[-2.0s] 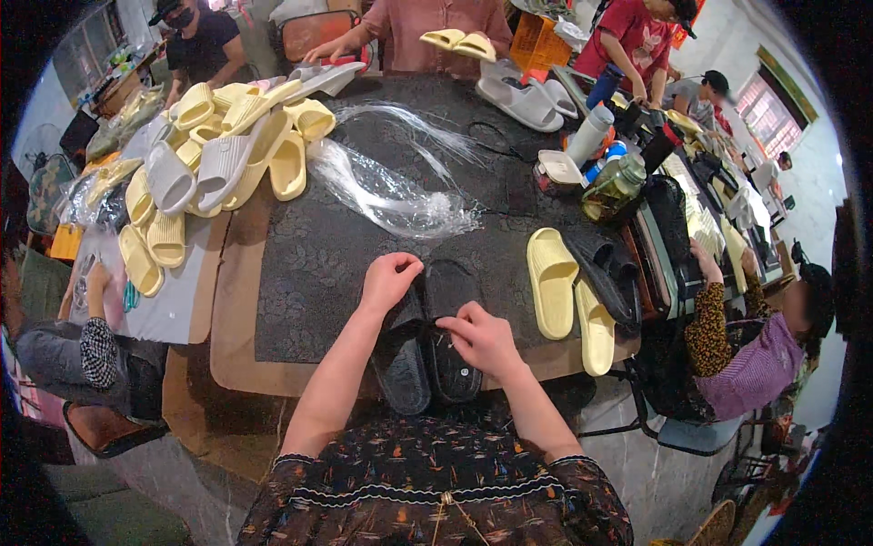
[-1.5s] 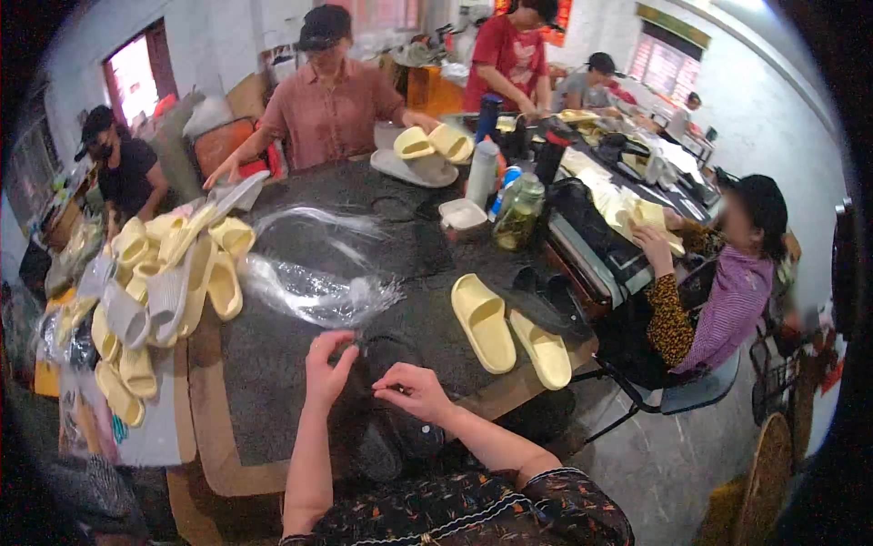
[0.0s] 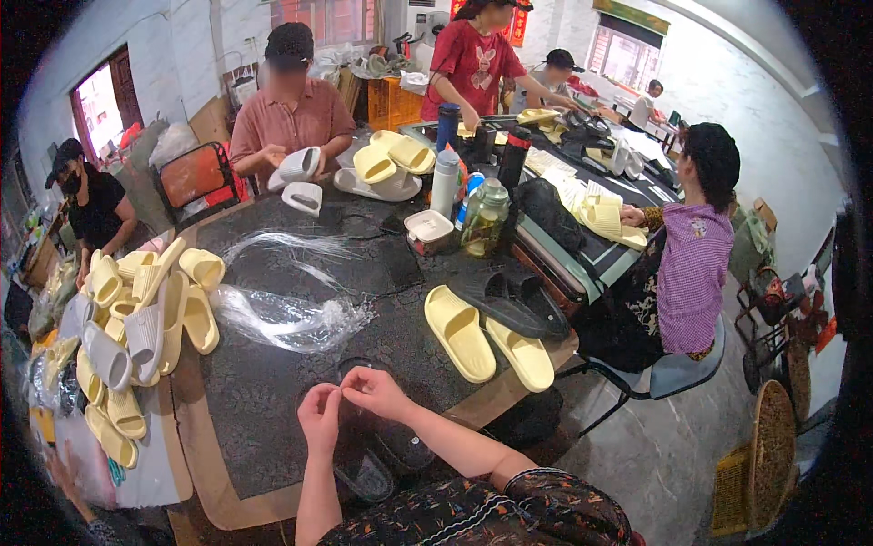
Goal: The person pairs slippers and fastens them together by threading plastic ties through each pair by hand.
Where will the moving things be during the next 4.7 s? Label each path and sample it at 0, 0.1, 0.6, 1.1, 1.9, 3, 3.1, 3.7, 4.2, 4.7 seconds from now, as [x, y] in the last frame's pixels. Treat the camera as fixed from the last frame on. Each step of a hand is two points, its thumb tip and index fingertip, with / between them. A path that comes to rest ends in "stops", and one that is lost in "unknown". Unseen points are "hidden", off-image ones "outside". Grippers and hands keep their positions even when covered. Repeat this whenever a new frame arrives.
black slipper: [357, 452] [357, 452] [357, 452] [357, 452] [357, 452] [358, 446] [359, 449] [454, 351] [493, 315] [493, 315]
black slipper: [390, 425] [390, 425] [390, 425] [390, 425] [390, 425] [386, 399] [387, 400] [503, 304] [527, 289] [527, 289]
clear plastic tie: [340, 389] [338, 389] [340, 390] [336, 390] [340, 388] [354, 403] [354, 406] hidden hidden hidden
left hand: [334, 392]/[335, 391] [331, 391]/[331, 391] [332, 392]/[333, 391] [330, 391]/[329, 389] [336, 391]/[335, 390] [330, 388]/[331, 387] [333, 387]/[335, 385] [316, 422]/[313, 419] [334, 422]/[328, 417] [166, 374]/[156, 377]
right hand: [346, 392]/[346, 388] [345, 393]/[347, 389] [345, 393]/[347, 391] [347, 392]/[348, 390] [349, 390]/[349, 388] [375, 431]/[391, 420] [375, 432]/[393, 420] [489, 335]/[499, 331] [444, 331]/[438, 328] [355, 419]/[352, 418]

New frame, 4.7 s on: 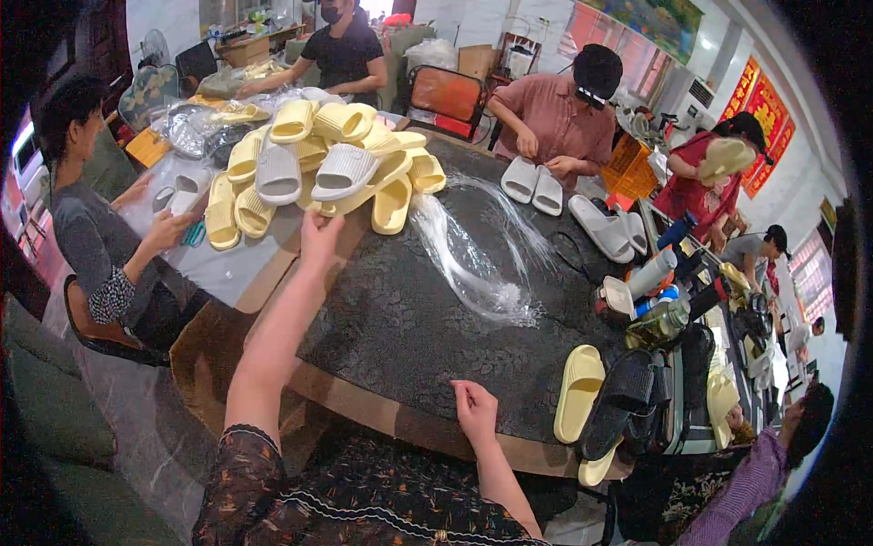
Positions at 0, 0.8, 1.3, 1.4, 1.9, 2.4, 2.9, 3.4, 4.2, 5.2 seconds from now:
light gray slipper: [348, 169] [345, 280] [371, 373] [385, 368] [439, 402] [421, 387] [445, 387] stops
light gray slipper: [278, 171] [308, 222] [422, 369] [433, 369] [476, 398] [471, 394] [492, 391] stops
clear plastic tie: hidden hidden hidden hidden hidden hidden [498, 380] [504, 393] [442, 403] [443, 366]
left hand: [340, 216]/[325, 209] [279, 292]/[281, 262] [347, 307]/[361, 292] [377, 296]/[384, 282] [443, 339]/[451, 328] [433, 315]/[433, 302] [470, 379]/[484, 356] [413, 377]/[415, 380] [438, 400]/[438, 395] [432, 337]/[432, 327]
right hand: [460, 386]/[457, 383] [457, 389]/[454, 387] [457, 381]/[469, 363] [449, 391]/[462, 371] [476, 403]/[502, 389] [494, 398]/[506, 394] [524, 397]/[515, 388] [600, 417]/[593, 403] [438, 419]/[433, 414] [448, 398]/[452, 403]

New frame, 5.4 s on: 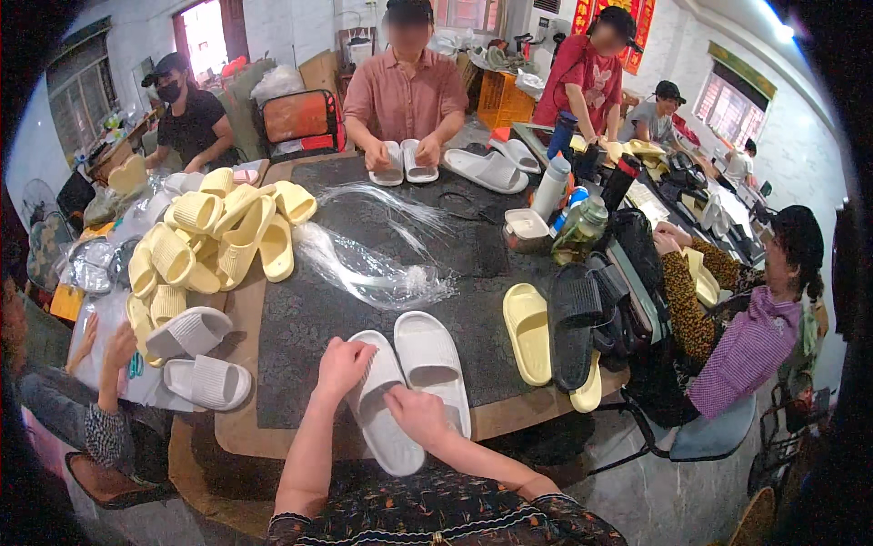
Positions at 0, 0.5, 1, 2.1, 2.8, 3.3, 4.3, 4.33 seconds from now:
left hand: [369, 348]/[364, 353] [360, 356]/[364, 348] [359, 362]/[360, 349] [322, 334]/[329, 331] [345, 342]/[353, 337] stops
right hand: [388, 397]/[397, 399] [386, 398]/[390, 396] [393, 408]/[395, 394] [464, 375]/[450, 376] [458, 377]/[444, 378] [438, 384]/[428, 384] stops

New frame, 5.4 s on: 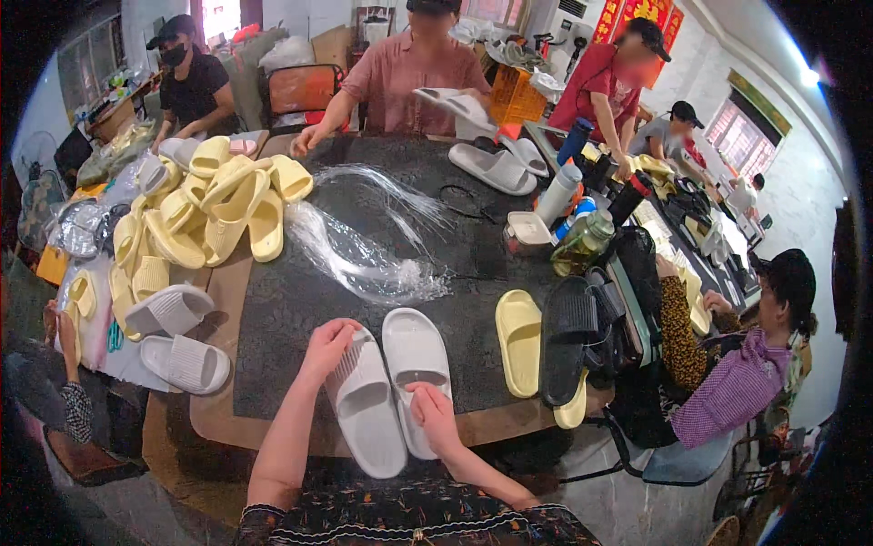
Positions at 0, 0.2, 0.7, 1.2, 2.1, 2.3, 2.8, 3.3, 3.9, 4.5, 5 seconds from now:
light gray slipper: [419, 379] [419, 379] [426, 393] [430, 400] [426, 399] [427, 398] [424, 398] [426, 398] [432, 404] stops
clear plastic tie: [385, 362] [395, 355] [407, 370] [412, 376] [412, 374] [415, 373] [412, 373] [412, 367] [413, 372] [409, 358] [410, 317]
left hand: [353, 329]/[359, 329] [379, 322]/[385, 323] [408, 344]/[410, 345] [415, 355]/[416, 354] [415, 358]/[422, 350] [416, 359]/[421, 350] [414, 358]/[422, 351] [406, 342]/[410, 337] [409, 348]/[412, 342] [397, 323]/[405, 327] [393, 325]/[403, 325]
right hand: [419, 390]/[407, 389] [418, 392]/[408, 393] [418, 381]/[418, 391] [426, 392]/[427, 395] [420, 382]/[418, 381] [422, 381]/[419, 379] [419, 380]/[417, 380] [422, 392]/[420, 394] [424, 407]/[417, 418] [437, 402]/[431, 405] [426, 308]/[413, 308]

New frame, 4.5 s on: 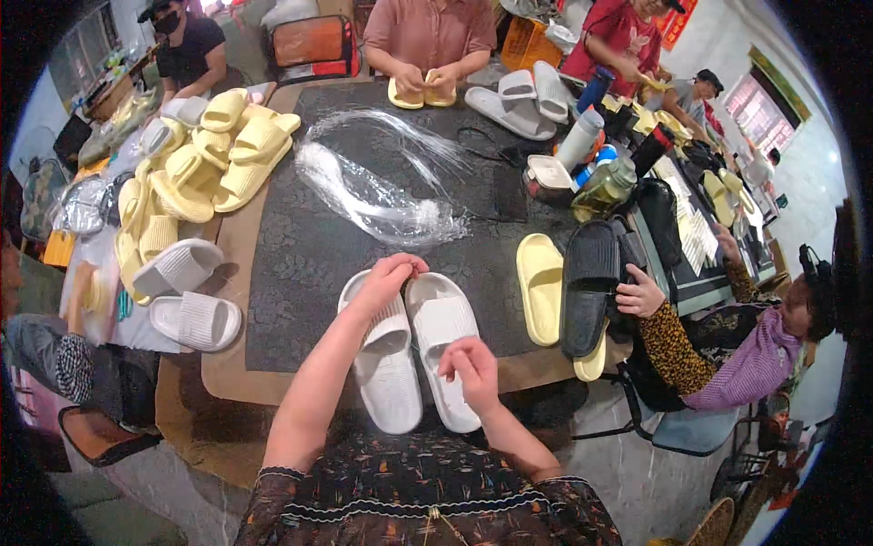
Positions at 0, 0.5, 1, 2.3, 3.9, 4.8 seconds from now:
clear plastic tie: [427, 303] [428, 260] [425, 261] [416, 271] [442, 265] [427, 291]
right hand: [457, 350]/[450, 353] [445, 250]/[431, 251] [439, 259]/[432, 257] [408, 284]/[405, 268] [476, 256]/[473, 257] [499, 355]/[515, 340]

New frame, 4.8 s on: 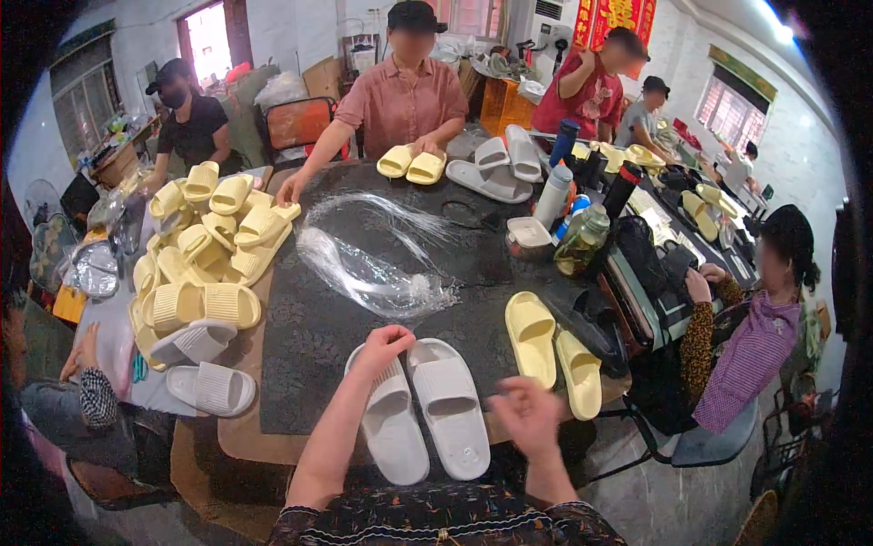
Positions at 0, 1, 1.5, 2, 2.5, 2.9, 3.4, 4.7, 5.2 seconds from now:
light gray slipper: [389, 414] [444, 403] [565, 338] [568, 319] stops
light gray slipper: [449, 407] [500, 377] [620, 333] [617, 324] stops
light gray slipper: [192, 343] [192, 343] [234, 357] [316, 357] [386, 392] [395, 406] stops
light gray slipper: [210, 389] [210, 389] [243, 409] [359, 414] [440, 385] [443, 402] [440, 402] [444, 409] [444, 409]
clear plastic tie: [426, 354] [481, 405] hidden hidden hidden hidden hidden hidden hidden
left hand: [413, 340]/[413, 342] [214, 352]/[180, 349] [229, 375]/[228, 379] [326, 377]/[327, 370] [384, 388]/[401, 390] [406, 435]/[417, 422] [395, 344]/[400, 332] [403, 331]/[404, 330] [400, 337]/[398, 330]
right hand: [493, 401]/[508, 386] [478, 408]/[494, 410] [593, 337]/[604, 348] [462, 393]/[467, 369] [459, 380]/[462, 356] [460, 396]/[462, 374] [457, 396]/[460, 375] [427, 338]/[428, 326] [416, 336]/[418, 337]

